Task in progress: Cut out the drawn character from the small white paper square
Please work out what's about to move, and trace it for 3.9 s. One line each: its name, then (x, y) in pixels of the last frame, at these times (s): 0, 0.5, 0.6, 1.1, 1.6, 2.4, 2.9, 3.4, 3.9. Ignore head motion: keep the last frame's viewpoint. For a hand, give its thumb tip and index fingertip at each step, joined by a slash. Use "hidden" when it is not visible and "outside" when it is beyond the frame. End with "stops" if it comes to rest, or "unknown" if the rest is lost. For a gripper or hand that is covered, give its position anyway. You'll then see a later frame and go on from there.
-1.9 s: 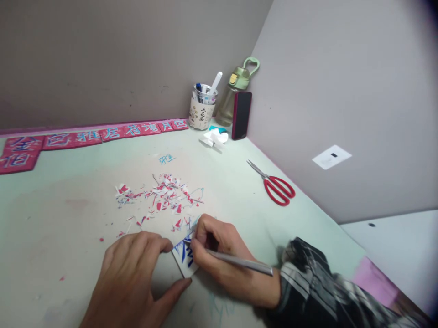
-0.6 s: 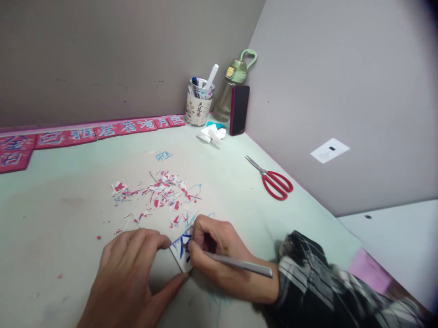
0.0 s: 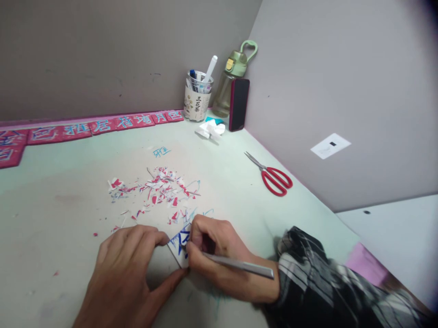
silver craft knife: (231, 262) (231, 267) (231, 268) (232, 270) (231, 269) (240, 232) (228, 243) stops
left hand: (185, 264)/(166, 247) (181, 263)/(166, 248) (179, 263)/(166, 249) (181, 262)/(166, 248) (180, 262)/(165, 245) (165, 262)/(175, 234) (172, 260)/(170, 234) (173, 264)/(168, 235) (173, 263)/(166, 235)
right hand: (192, 249)/(203, 252) (192, 254)/(204, 255) (193, 254)/(204, 256) (193, 258)/(204, 260) (192, 259)/(204, 261) (203, 226)/(216, 231) (195, 238)/(206, 241) (193, 237)/(204, 241) (191, 239)/(202, 242)

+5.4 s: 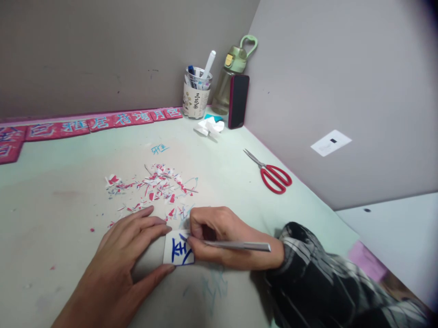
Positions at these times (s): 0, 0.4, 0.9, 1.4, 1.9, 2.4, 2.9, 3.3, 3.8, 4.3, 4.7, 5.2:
silver craft knife: (226, 244) (227, 245) (230, 247) (234, 248) (237, 250) (240, 250) (242, 256) (242, 266) (243, 268) (243, 273) (244, 280) (248, 287)
left hand: (169, 258)/(168, 230) (168, 260)/(167, 231) (167, 261)/(166, 231) (166, 259)/(167, 231) (165, 260)/(166, 231) (165, 259)/(166, 230) (176, 268)/(163, 248) (180, 271)/(160, 255) (180, 266)/(161, 253) (177, 264)/(161, 255) stops
right hand: (190, 246)/(205, 243) (192, 247)/(208, 245) (194, 249)/(209, 245) (196, 250)/(213, 245) (202, 252)/(216, 251) (207, 252)/(218, 251) (203, 248)/(216, 249) (203, 252)/(213, 254) (204, 254)/(215, 259) (204, 258)/(215, 262) (204, 261)/(218, 266) (207, 264)/(223, 269)

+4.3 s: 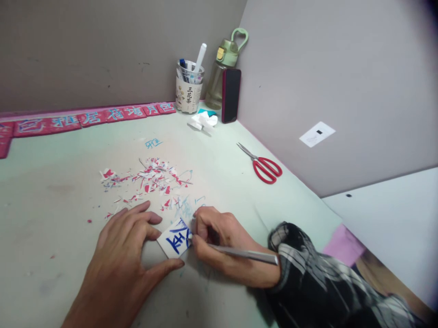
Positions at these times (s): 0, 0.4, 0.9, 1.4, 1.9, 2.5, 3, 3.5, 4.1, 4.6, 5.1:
white paper square with blue character: (175, 240) (175, 240) (176, 239) (176, 239) (176, 239) (173, 231) (181, 244) (182, 248) stops
silver craft knife: (234, 251) (235, 257) (237, 262) (239, 269) (240, 276) (247, 258) (239, 241) (231, 265) (227, 269) (230, 273) (230, 272)
left hand: (174, 251)/(158, 242) (171, 251)/(156, 242) (173, 249)/(157, 242) (171, 251)/(157, 243) (171, 249)/(157, 241) (170, 244)/(160, 225) (177, 259)/(162, 230) (164, 263)/(169, 239) (163, 265)/(169, 239) (164, 263)/(170, 236) (165, 260)/(170, 236)
right hand: (198, 241)/(209, 243) (198, 243)/(211, 246) (201, 246)/(215, 247) (200, 250)/(217, 253) (203, 254)/(218, 259) (210, 258)/(229, 258) (193, 239)/(212, 242) (188, 259)/(205, 267) (185, 257)/(197, 268) (188, 256)/(197, 269) (191, 256)/(200, 269)

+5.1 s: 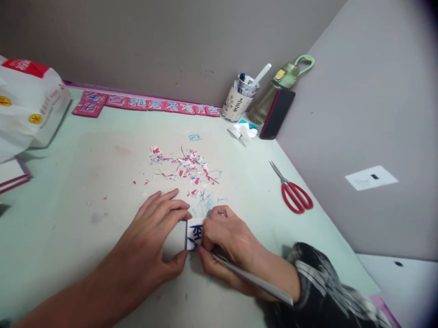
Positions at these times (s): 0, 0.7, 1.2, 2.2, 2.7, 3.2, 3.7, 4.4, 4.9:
white paper square with blue character: (196, 235) (197, 235) (196, 235) (195, 232) (195, 232) (192, 232) (189, 234) (188, 244) (189, 245)
silver craft knife: (243, 273) (245, 277) (249, 283) (248, 283) (249, 281) (251, 264) (251, 261) (252, 287) (251, 288)
left hand: (179, 239)/(191, 220) (179, 239)/(190, 219) (179, 239)/(191, 220) (181, 241)/(187, 222) (182, 240)/(187, 223) (185, 249)/(173, 233) (175, 239)/(186, 210) (183, 261)/(180, 231) (187, 258)/(177, 227)
right hand: (207, 244)/(215, 258) (207, 247)/(216, 260) (213, 250)/(224, 264) (217, 256)/(232, 269) (217, 259)/(234, 272) (220, 255)/(239, 264) (222, 251)/(243, 262) (222, 257)/(237, 270) (221, 259)/(237, 274)

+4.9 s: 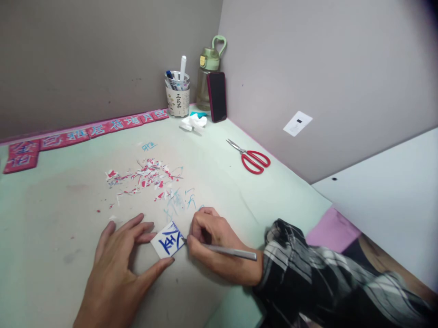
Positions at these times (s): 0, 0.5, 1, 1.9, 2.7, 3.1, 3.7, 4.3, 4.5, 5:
silver craft knife: (220, 249) (220, 252) (222, 255) (224, 257) (221, 249) (222, 245) (224, 255) (223, 258) (222, 256) (232, 234)
left hand: (167, 252)/(152, 232) (169, 253)/(152, 229) (170, 251)/(152, 230) (169, 251)/(152, 230) (163, 253)/(152, 229) (167, 252)/(153, 233) (176, 254)/(157, 224) (176, 253)/(158, 225) (174, 255)/(160, 226) (165, 249)/(148, 220)
right hand: (194, 239)/(204, 244) (194, 242)/(204, 246) (195, 244)/(206, 249) (195, 247)/(207, 252) (194, 262)/(210, 257) (190, 250)/(205, 248) (195, 246)/(206, 250) (195, 248)/(207, 250) (196, 249)/(207, 251) (193, 239)/(208, 240)

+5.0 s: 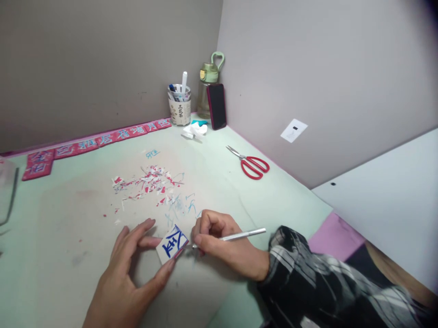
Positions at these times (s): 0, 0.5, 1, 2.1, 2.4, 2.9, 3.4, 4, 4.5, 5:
white paper square with blue character: (172, 245) (170, 246) (169, 248) (164, 249) (165, 251) (165, 251) (168, 252) (168, 246) (170, 248) (171, 250)
silver craft knife: (229, 238) (229, 245) (228, 253) (215, 259) (212, 270) (205, 275) (223, 232) (222, 225) (220, 245) (222, 242)
left hand: (166, 253)/(150, 225) (165, 251)/(149, 227) (170, 254)/(148, 229) (166, 256)/(150, 229) (170, 258)/(154, 233) (168, 260)/(156, 238) (169, 260)/(156, 236) (164, 256)/(153, 233) (175, 261)/(161, 239) (165, 262)/(165, 224)
right hand: (192, 242)/(206, 244) (191, 238)/(206, 244) (189, 244)/(205, 250) (184, 250)/(181, 246) (182, 255)/(183, 251) (189, 253)/(183, 254) (203, 211)/(198, 212) (194, 224)/(190, 231) (187, 246)/(196, 246) (189, 236)/(200, 240)

